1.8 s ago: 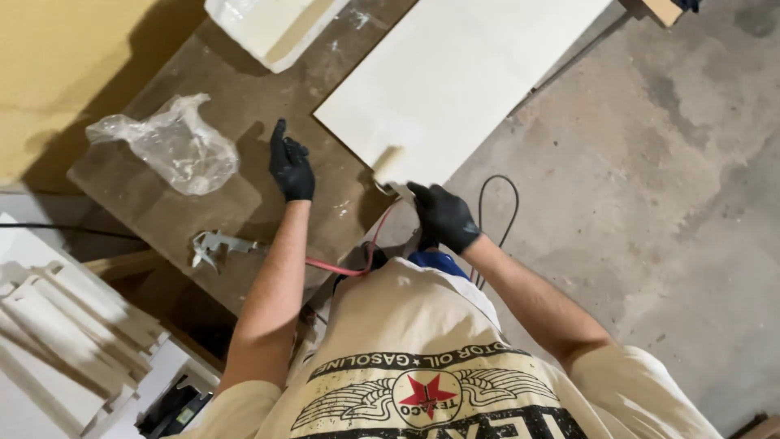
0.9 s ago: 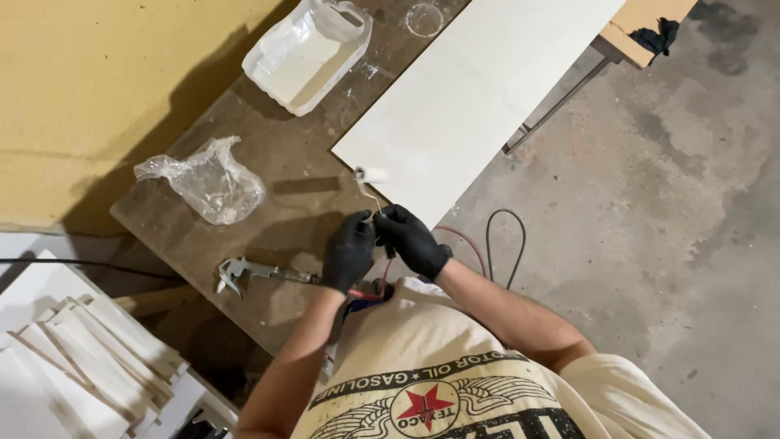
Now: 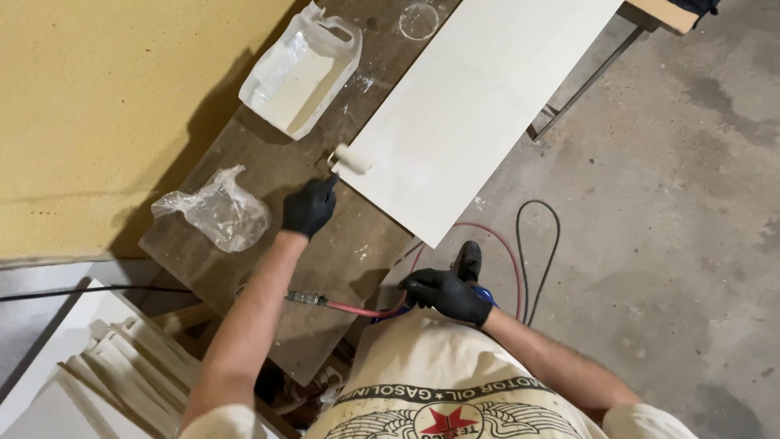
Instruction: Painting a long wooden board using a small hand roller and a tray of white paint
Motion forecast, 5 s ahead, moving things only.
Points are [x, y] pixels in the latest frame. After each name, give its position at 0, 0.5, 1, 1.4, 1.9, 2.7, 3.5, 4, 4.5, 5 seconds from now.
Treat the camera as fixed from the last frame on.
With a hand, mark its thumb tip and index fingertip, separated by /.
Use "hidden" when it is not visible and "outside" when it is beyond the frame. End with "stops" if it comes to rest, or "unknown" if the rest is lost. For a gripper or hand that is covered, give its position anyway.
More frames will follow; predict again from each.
small white paint roller: [349, 160] [338, 178] [399, 84] [373, 126] [383, 114] [430, 42] outside [419, 69] outside [406, 81]
left hand: [331, 190]/[339, 177] [319, 210]/[325, 196] [383, 107]/[386, 104] [352, 152]/[360, 142] [361, 138]/[370, 132] [413, 66]/[418, 60] outside [397, 95]/[410, 87] outside [387, 102]/[393, 96]
right hand: [409, 283]/[404, 290] [421, 274]/[417, 280] [455, 256]/[451, 262] [465, 245]/[458, 251] [480, 245]/[477, 243] [537, 193]/[531, 189] [561, 196]/[545, 201] [537, 216]/[528, 226] [560, 215]/[549, 217] [533, 225]/[525, 225]

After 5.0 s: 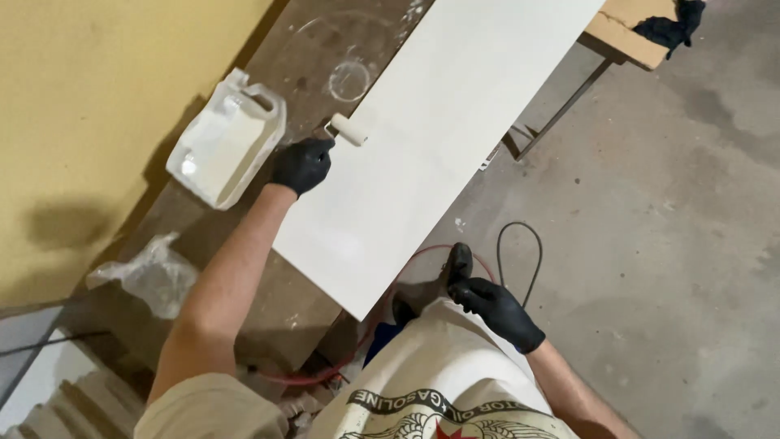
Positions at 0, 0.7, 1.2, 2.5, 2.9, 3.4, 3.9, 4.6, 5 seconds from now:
small white paint roller: [345, 129] [343, 154] [332, 189] [306, 251] [395, 120] [314, 269] [401, 147] [366, 231] [365, 234]
left hand: [326, 151]/[332, 145] [323, 171]/[332, 164] [313, 216]/[324, 205] [288, 283]/[297, 267] [379, 138]/[389, 130] [292, 305]/[304, 289] [385, 167]/[395, 158] [347, 260]/[356, 248] [347, 268]/[357, 252]
right hand: [461, 290]/[456, 286] [427, 327]/[428, 325] [440, 303]/[443, 293] [423, 326]/[429, 316] [448, 322]/[448, 316] [426, 319]/[432, 308] [454, 313]/[455, 305] [445, 323]/[446, 314] [457, 314]/[455, 306]

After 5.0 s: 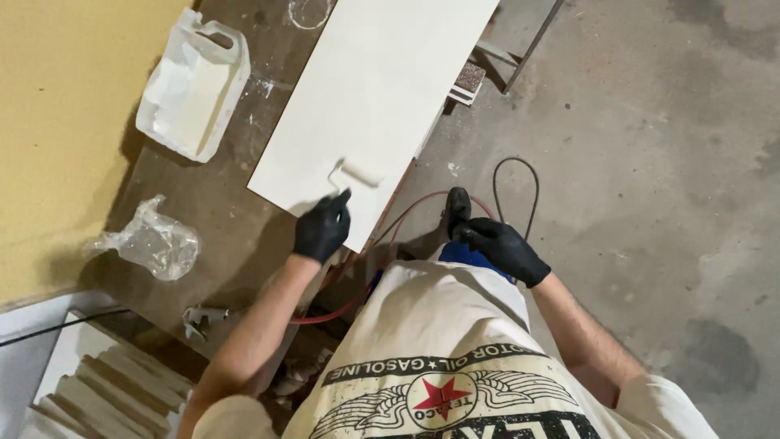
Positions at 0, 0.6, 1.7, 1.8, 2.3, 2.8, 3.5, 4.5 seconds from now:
small white paint roller: [357, 172] [392, 97] [424, 58] [417, 78] [350, 219] [455, 16] [348, 234] outside
left hand: [344, 209]/[352, 191] [377, 121]/[385, 111] [414, 78]/[421, 70] [401, 109]/[409, 97] [334, 257]/[340, 239] [437, 41]/[445, 34] [329, 272]/[336, 257] outside
right hand: [458, 231]/[456, 226] [462, 244]/[460, 241] [478, 241]/[475, 237] [483, 235]/[478, 233] [458, 246]/[461, 240] [500, 222]/[491, 222] [463, 228]/[461, 226] [536, 158]/[528, 157]

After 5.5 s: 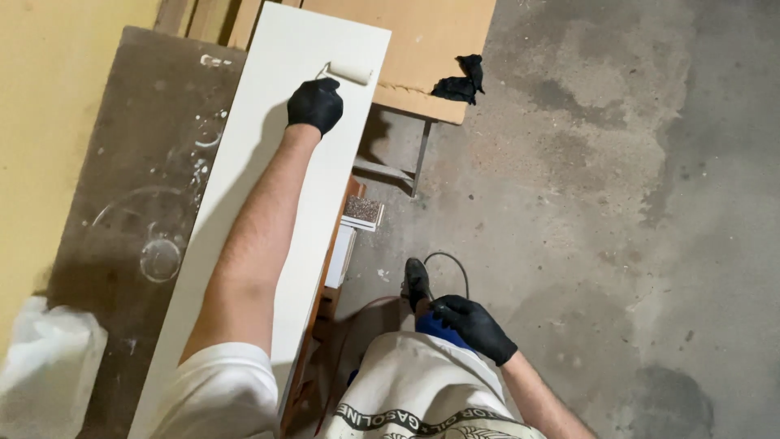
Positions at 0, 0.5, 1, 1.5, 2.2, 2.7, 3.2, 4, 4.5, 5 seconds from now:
small white paint roller: [346, 73] [277, 285] outside [218, 415] [288, 163] [326, 22] [317, 53] [224, 385] [191, 427] [218, 317]
left hand: [332, 94]/[337, 87] [268, 316]/[276, 298] outside outside/[215, 433] [277, 183]/[285, 173] [316, 48]/[325, 38] [301, 74]/[311, 66] [215, 424]/[221, 403] outside [207, 346]/[214, 331]
right hand: [438, 308]/[432, 309] [372, 394]/[378, 376] outside outside [364, 373]/[364, 369] [402, 309]/[397, 312] [397, 316]/[388, 304] outside outside outside

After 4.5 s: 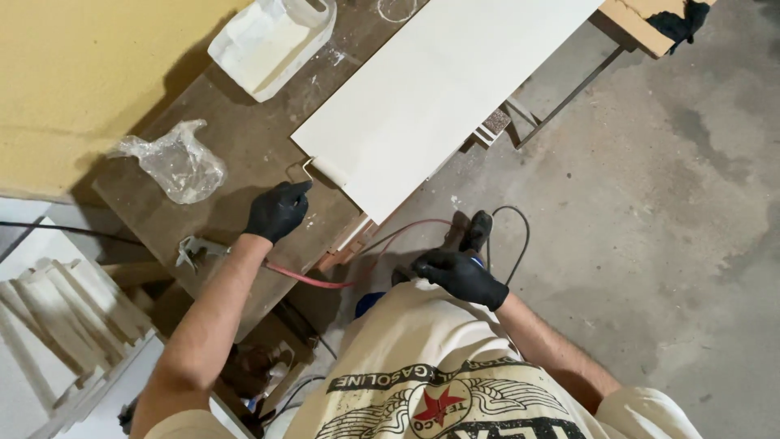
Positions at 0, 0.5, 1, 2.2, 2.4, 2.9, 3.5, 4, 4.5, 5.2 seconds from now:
small white paint roller: [325, 172] [390, 98] outside outside [416, 59] [317, 166] [336, 121] outside outside outside
left hand: [302, 197]/[309, 185] [369, 116]/[377, 110] outside [457, 13]/[462, 8] [394, 78]/[403, 72] [294, 194]/[300, 183] [314, 143]/[322, 135] [424, 9]/[426, 8] outside outside
right hand: [414, 262]/[414, 258] [444, 239]/[440, 242] [533, 163]/[516, 166] [536, 171]/[526, 180] [494, 193]/[489, 201] [412, 263]/[412, 260] [419, 256]/[418, 255] [485, 197]/[479, 194] [550, 137]/[539, 138] [548, 145]/[539, 143]

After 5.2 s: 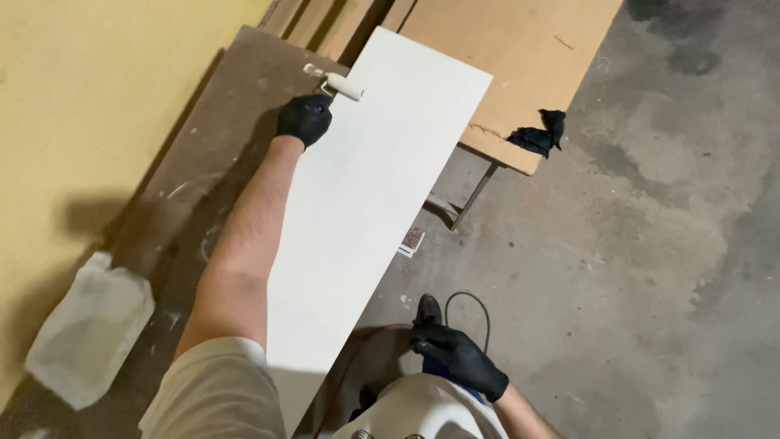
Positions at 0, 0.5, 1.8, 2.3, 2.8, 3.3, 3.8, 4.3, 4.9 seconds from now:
small white paint roller: [341, 87] [248, 270] [207, 309] [299, 147] [374, 28] [368, 54] [282, 207] [184, 399] [198, 408]
left hand: [324, 108]/[333, 104] [227, 299]/[232, 283] [191, 336]/[195, 322] [280, 167]/[283, 174] [353, 48]/[357, 55] [351, 76]/[359, 70] [263, 236]/[273, 223] [172, 438]/[175, 423] outside/[186, 433]
right hand: [421, 349]/[415, 343] outside outside [377, 407]/[372, 399] [434, 347]/[423, 344] [437, 345]/[427, 344] [390, 422]/[385, 412] outside outside

